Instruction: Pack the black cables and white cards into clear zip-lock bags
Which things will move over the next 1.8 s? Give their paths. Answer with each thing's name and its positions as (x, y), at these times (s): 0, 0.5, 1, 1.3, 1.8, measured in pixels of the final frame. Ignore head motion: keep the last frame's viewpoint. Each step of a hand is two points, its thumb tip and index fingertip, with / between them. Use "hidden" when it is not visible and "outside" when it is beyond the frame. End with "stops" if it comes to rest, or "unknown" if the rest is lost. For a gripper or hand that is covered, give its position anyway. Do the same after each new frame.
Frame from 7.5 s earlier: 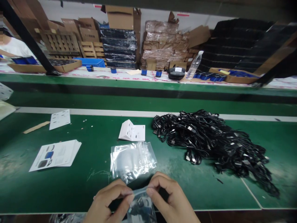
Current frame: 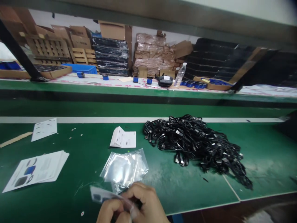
clear zip-lock bag: (114, 199) (114, 193) (114, 187) stops
white card with product pictures: (110, 198) (111, 191) (113, 186) stops
coiled black cable: hidden (180, 157) (174, 170) (140, 188) (144, 187)
right hand: (125, 203)/(119, 202) (181, 150)/(179, 148) (176, 167)/(171, 154) (145, 188)/(145, 178) (143, 203)/(145, 180)

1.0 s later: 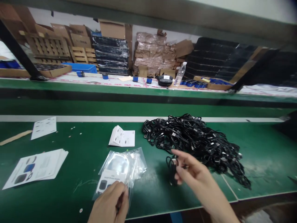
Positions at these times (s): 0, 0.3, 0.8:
coiled black cable: (172, 169) (138, 187) (141, 186)
right hand: (174, 166)/(169, 153) (142, 186)/(143, 177) (140, 201)/(143, 179)

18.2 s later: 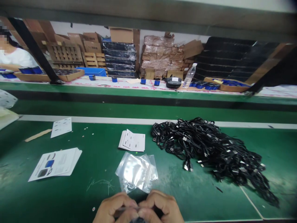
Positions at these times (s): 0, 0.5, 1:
right hand: (138, 209)/(137, 215) (151, 187)/(143, 178) (152, 183)/(147, 184)

